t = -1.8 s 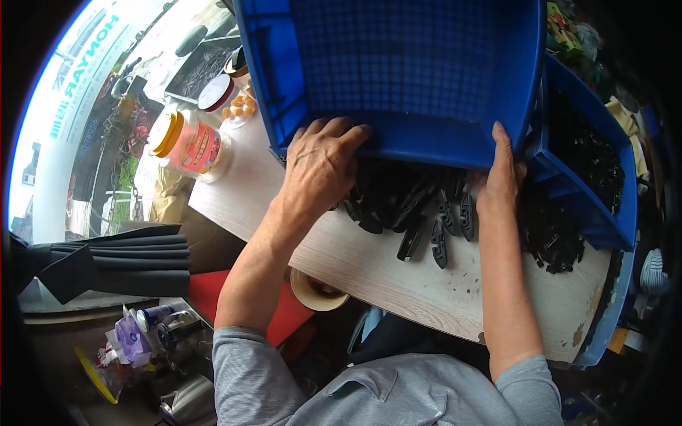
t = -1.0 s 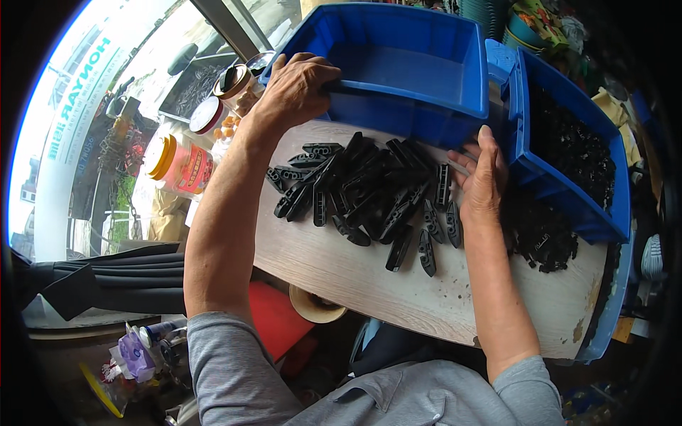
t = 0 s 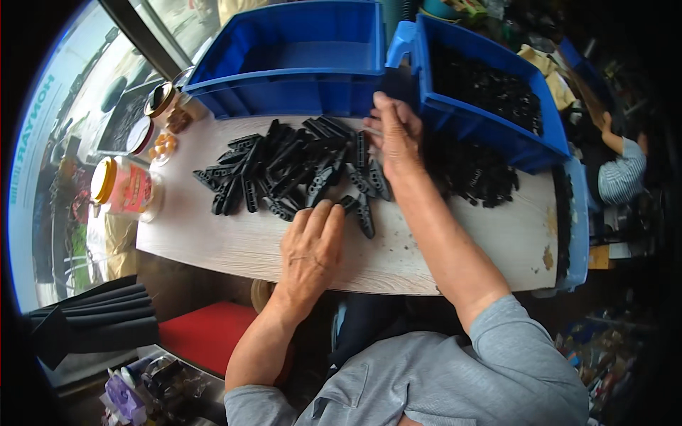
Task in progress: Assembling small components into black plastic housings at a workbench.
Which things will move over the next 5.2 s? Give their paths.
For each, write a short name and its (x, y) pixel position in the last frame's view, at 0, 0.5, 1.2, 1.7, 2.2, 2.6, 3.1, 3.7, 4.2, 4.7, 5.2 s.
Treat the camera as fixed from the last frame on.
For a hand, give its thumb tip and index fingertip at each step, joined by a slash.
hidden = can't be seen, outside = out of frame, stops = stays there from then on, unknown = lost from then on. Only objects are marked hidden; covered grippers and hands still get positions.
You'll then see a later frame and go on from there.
black plastic housing: (346, 204) (349, 210) (419, 245) (413, 259) (413, 259) (413, 259) (413, 259) (413, 259) (409, 251) (439, 268) (437, 263)
small black clip component: hidden hidden (438, 189) (438, 189) (438, 189) (438, 189) (450, 194) (438, 252) (434, 252) (447, 238) (452, 235)
left hand: (334, 231)/(339, 206) (344, 219)/(340, 202) (411, 234)/(399, 236) (383, 265)/(385, 261) (392, 268)/(393, 265) (435, 196)/(427, 184) (440, 207)/(446, 205) (433, 273)/(444, 271) (403, 255)/(393, 236) (417, 261)/(426, 242) (435, 275)/(444, 256)
right hand: (379, 96)/(375, 102) (442, 149)/(434, 147) (467, 196)/(469, 193) (466, 198)/(467, 198) (463, 198)/(465, 197) (461, 196)/(464, 202) (467, 208)/(462, 200) (448, 257)/(446, 253) (447, 258)/(447, 256) (464, 245)/(460, 245) (470, 243)/(466, 242)

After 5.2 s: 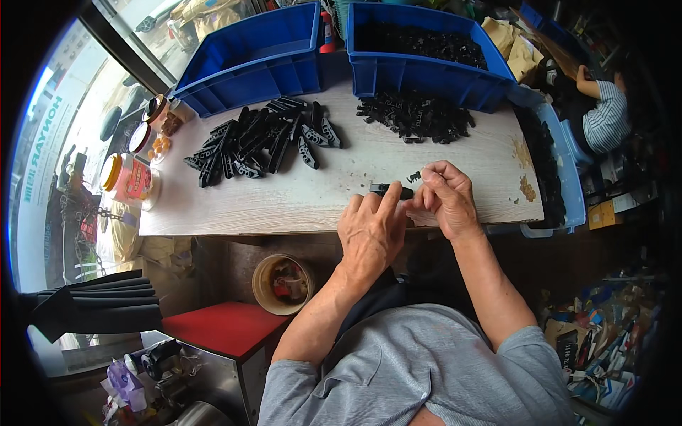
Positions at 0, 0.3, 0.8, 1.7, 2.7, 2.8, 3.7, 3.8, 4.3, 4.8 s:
black plastic housing: (390, 191) (387, 179) (386, 188) (407, 187) (511, 131) (522, 132) hidden hidden hidden hidden
small black clip component: hidden hidden hidden hidden hidden hidden (451, 148) (450, 148) (443, 152) (430, 154)
left hand: (399, 212)/(400, 188) (400, 204)/(398, 184) (382, 200)/(376, 187) (402, 179)/(404, 182) (404, 198)/(405, 195) (407, 199)/(408, 196) (415, 180)/(415, 183) (421, 178)/(421, 178) (432, 152)/(432, 150) (425, 162)/(424, 157)
right hand: (426, 174)/(423, 175) (428, 173)/(426, 174) (425, 175)/(422, 174) (415, 176)/(414, 178) (528, 132)/(513, 138) (528, 133)/(519, 142) (453, 140)/(454, 145) (453, 141)/(455, 147) (452, 151)/(452, 159) (439, 153)/(441, 153)

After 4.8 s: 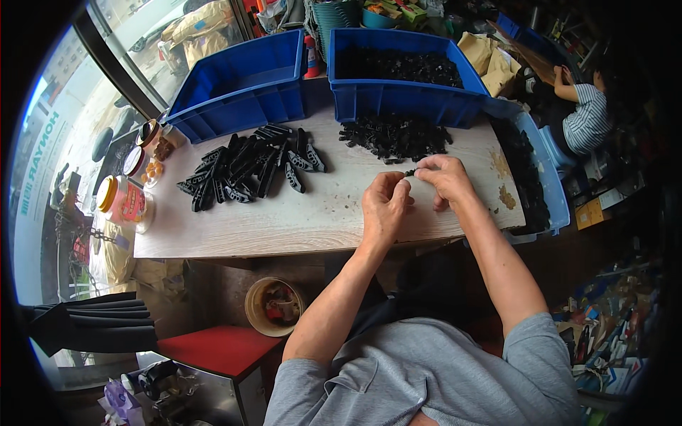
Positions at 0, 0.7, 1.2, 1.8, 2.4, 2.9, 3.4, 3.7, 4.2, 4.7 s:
black plastic housing: (294, 178) (294, 178) (294, 178) (317, 189) (340, 202) (333, 209) (333, 207) (345, 196) (365, 205) (392, 205)
small black clip component: (410, 173) (409, 180) (407, 186) (411, 193) (412, 190) (414, 190) (415, 189) (412, 188) (409, 186) (402, 195)
left hand: (405, 181)/(405, 177) (421, 193)/(419, 185) (403, 186)/(406, 186) (316, 193)/(311, 179) (327, 193)/(318, 183) (325, 210)/(316, 200) (328, 219)/(322, 202) (354, 211)/(348, 200) (373, 210)/(364, 201) (404, 205)/(399, 197)
right hand: (418, 171)/(421, 171) (427, 181)/(427, 191) (414, 187)/(412, 186) (419, 185)/(420, 188) (422, 184)/(422, 187) (423, 184)/(424, 187) (424, 183)/(425, 186) (423, 182)/(423, 186) (421, 184)/(418, 186) (409, 193)/(409, 190)

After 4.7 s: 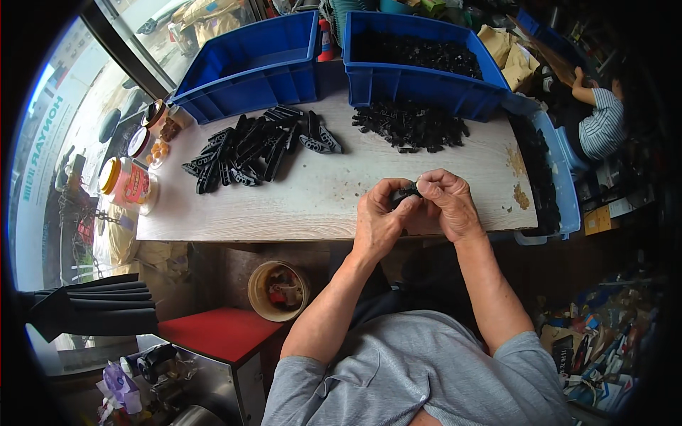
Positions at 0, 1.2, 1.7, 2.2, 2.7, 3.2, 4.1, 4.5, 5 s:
black plastic housing: (403, 196) (485, 148) hidden hidden hidden hidden hidden hidden hidden
black plastic housing: (315, 145) hidden (361, 162) (356, 166) (347, 172) stops
small black clip component: hidden hidden hidden hidden hidden hidden (428, 152) (433, 157) (415, 177)
left hand: (415, 197)/(410, 188) (324, 164)/(325, 141) (358, 169)/(360, 154) (351, 174)/(352, 159) (352, 195)/(351, 188) (355, 213)/(355, 206) (363, 215)/(362, 208) (392, 204)/(386, 190) (408, 167)/(410, 176)
right hand: (422, 184)/(421, 182) (500, 148)/(490, 158) (449, 152)/(449, 151) (435, 156)/(434, 150) (436, 153)/(436, 144) (432, 153)/(434, 146) (431, 156)/(433, 154) (438, 159)/(440, 162) (418, 183)/(417, 182)

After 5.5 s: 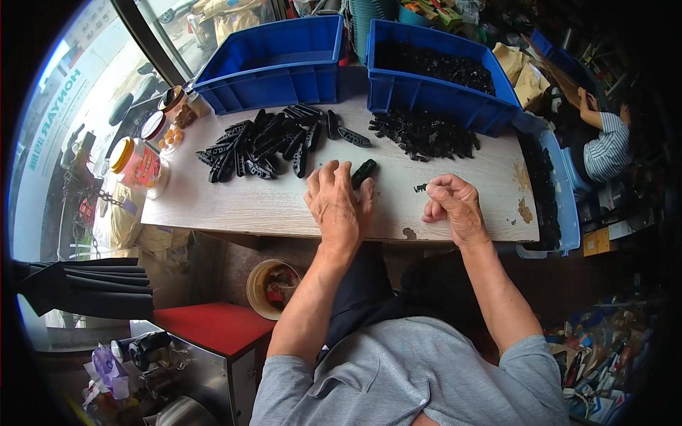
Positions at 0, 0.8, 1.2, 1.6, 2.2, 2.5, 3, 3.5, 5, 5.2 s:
black plastic housing: (362, 173) (405, 196) (414, 199) (408, 201) (491, 159) hidden hidden hidden hidden hidden
black plastic housing: (354, 137) (354, 137) (354, 137) (354, 137) (362, 140) (375, 144) (366, 154) (363, 155) (368, 152) (383, 161)
small black clip component: hidden hidden hidden hidden hidden hidden hidden (449, 161) (432, 182) (430, 175)
left hand: (365, 181)/(354, 165) (407, 200)/(407, 191) (408, 190)/(407, 193) (400, 191)/(400, 196) (356, 151)/(359, 134) (364, 159)/(368, 140) (358, 149)/(350, 139) (402, 214)/(401, 208) (366, 161)/(357, 145) (381, 172)/(376, 162)
right hand: (431, 188)/(429, 189) (423, 191)/(422, 184) (420, 190)/(420, 188) (414, 188)/(419, 206) (504, 160)/(496, 174) (507, 161)/(503, 166) (449, 158)/(450, 156) (452, 162)/(455, 164) (441, 181)/(441, 183) (442, 175)/(440, 176)

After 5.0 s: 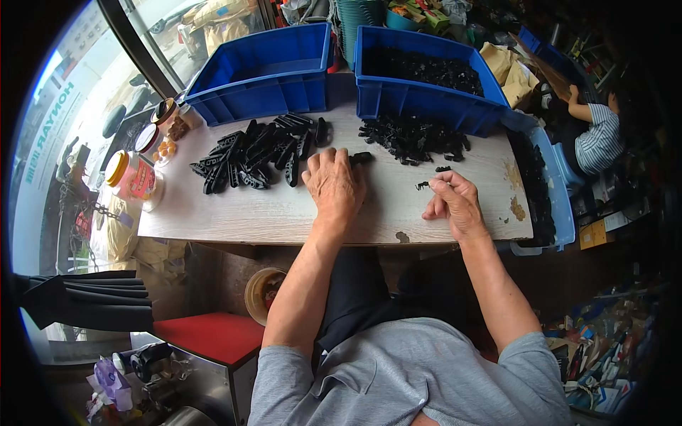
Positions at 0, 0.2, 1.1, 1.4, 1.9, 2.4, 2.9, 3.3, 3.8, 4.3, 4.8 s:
black plastic housing: (359, 159) (373, 167) (409, 192) (406, 196) (461, 165) hidden hidden hidden hidden hidden hidden
black plastic housing: (322, 131) (322, 131) (322, 131) (322, 131) (322, 131) (334, 140) (332, 144) (332, 144) (332, 144) (330, 142) (347, 158)
small black clip component: (443, 169) (443, 169) (443, 169) (443, 169) (443, 169) (443, 169) (440, 166) (428, 190) (411, 184) stops
left hand: (357, 168)/(348, 152) (373, 177)/(367, 168) (404, 188)/(405, 189) (398, 188)/(400, 190) (340, 147)/(330, 128) (324, 145)/(320, 139) (395, 198)/(390, 180) (425, 201)/(426, 188) (402, 183)/(406, 183) (360, 151)/(343, 142) (357, 175)/(348, 167)
right hand: (432, 183)/(431, 185) (433, 177)/(431, 179) (416, 183)/(416, 186) (409, 187)/(418, 203) (477, 164)/(471, 182) (462, 167)/(464, 166) (448, 173)/(450, 174) (432, 189)/(431, 195) (425, 187)/(420, 183) stops

